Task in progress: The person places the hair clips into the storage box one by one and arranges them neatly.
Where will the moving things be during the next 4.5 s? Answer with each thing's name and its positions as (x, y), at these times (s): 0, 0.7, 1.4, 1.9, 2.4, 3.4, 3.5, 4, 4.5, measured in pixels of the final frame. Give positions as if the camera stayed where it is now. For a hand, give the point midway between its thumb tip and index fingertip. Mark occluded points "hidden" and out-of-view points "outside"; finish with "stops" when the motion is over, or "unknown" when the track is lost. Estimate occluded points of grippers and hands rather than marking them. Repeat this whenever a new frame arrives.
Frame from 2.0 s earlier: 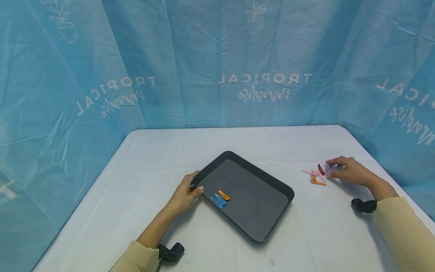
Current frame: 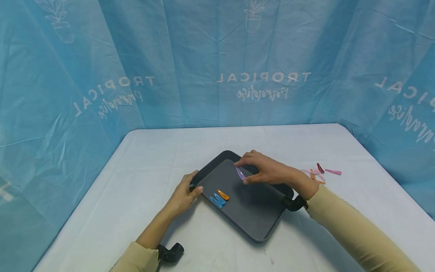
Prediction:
purple hair clip: (241, 174) (228, 184) (226, 189) stops
right hand: (234, 174) (222, 183) (220, 188) (220, 191) (220, 191) (220, 190) (220, 188) (234, 173) (269, 157)

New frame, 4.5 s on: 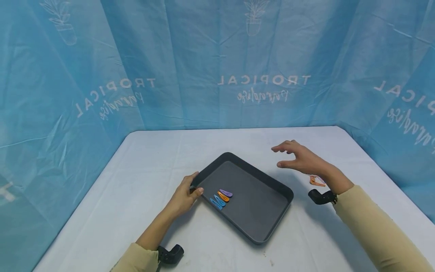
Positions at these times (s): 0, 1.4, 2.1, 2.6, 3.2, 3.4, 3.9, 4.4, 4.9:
red hair clip: (320, 170) (320, 170) (320, 169) (320, 169) (319, 164) (311, 160) (283, 155) (257, 159) (241, 168)
right hand: (269, 158) (314, 169) (312, 170) (311, 170) (310, 165) (304, 161) (277, 157) (251, 161) (234, 169)

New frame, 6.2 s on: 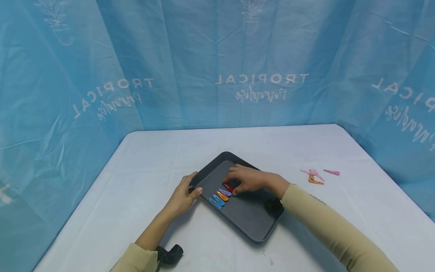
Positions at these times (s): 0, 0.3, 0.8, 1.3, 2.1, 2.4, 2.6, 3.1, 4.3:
right hand: (222, 188) (222, 189) (223, 189) (223, 189) (245, 164) (268, 157) (283, 158) (304, 166) (302, 174)

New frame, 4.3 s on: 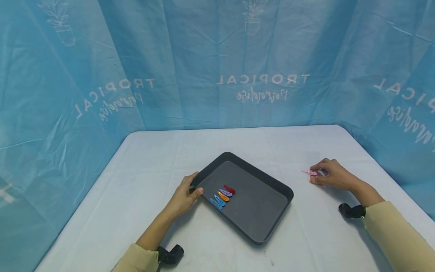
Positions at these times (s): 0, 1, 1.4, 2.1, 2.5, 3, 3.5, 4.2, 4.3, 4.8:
orange hair clip: (313, 178) (315, 174) (307, 166) (262, 161) (245, 170) (235, 180) (233, 186) stops
right hand: (304, 175) (308, 171) (300, 165) (255, 162) (238, 170) (228, 180) (226, 185) stops

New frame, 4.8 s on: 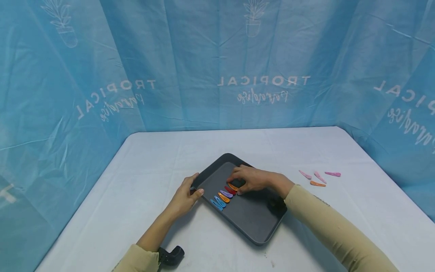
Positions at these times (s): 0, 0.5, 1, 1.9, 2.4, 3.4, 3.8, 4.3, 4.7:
light pink hair clip: (305, 175) (305, 175) (305, 175) (305, 175) (305, 175) (304, 174) (304, 173) (303, 173) (295, 164)
right hand: (226, 187) (235, 175) (269, 159) (303, 166) (304, 172) (297, 172) (296, 173) (296, 172) (289, 165)

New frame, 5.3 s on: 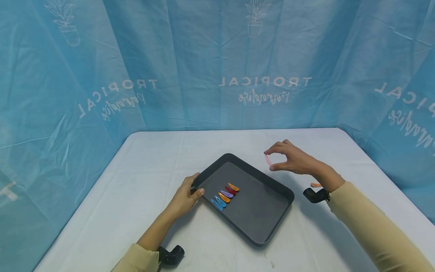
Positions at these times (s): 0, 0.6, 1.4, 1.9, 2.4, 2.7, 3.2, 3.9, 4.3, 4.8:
light pink hair clip: (268, 160) (247, 170) (240, 179) (238, 183) stops
right hand: (261, 162) (241, 170) (234, 178) (231, 183) (231, 184) (231, 184) (232, 182) (266, 161) (292, 167) (309, 180)

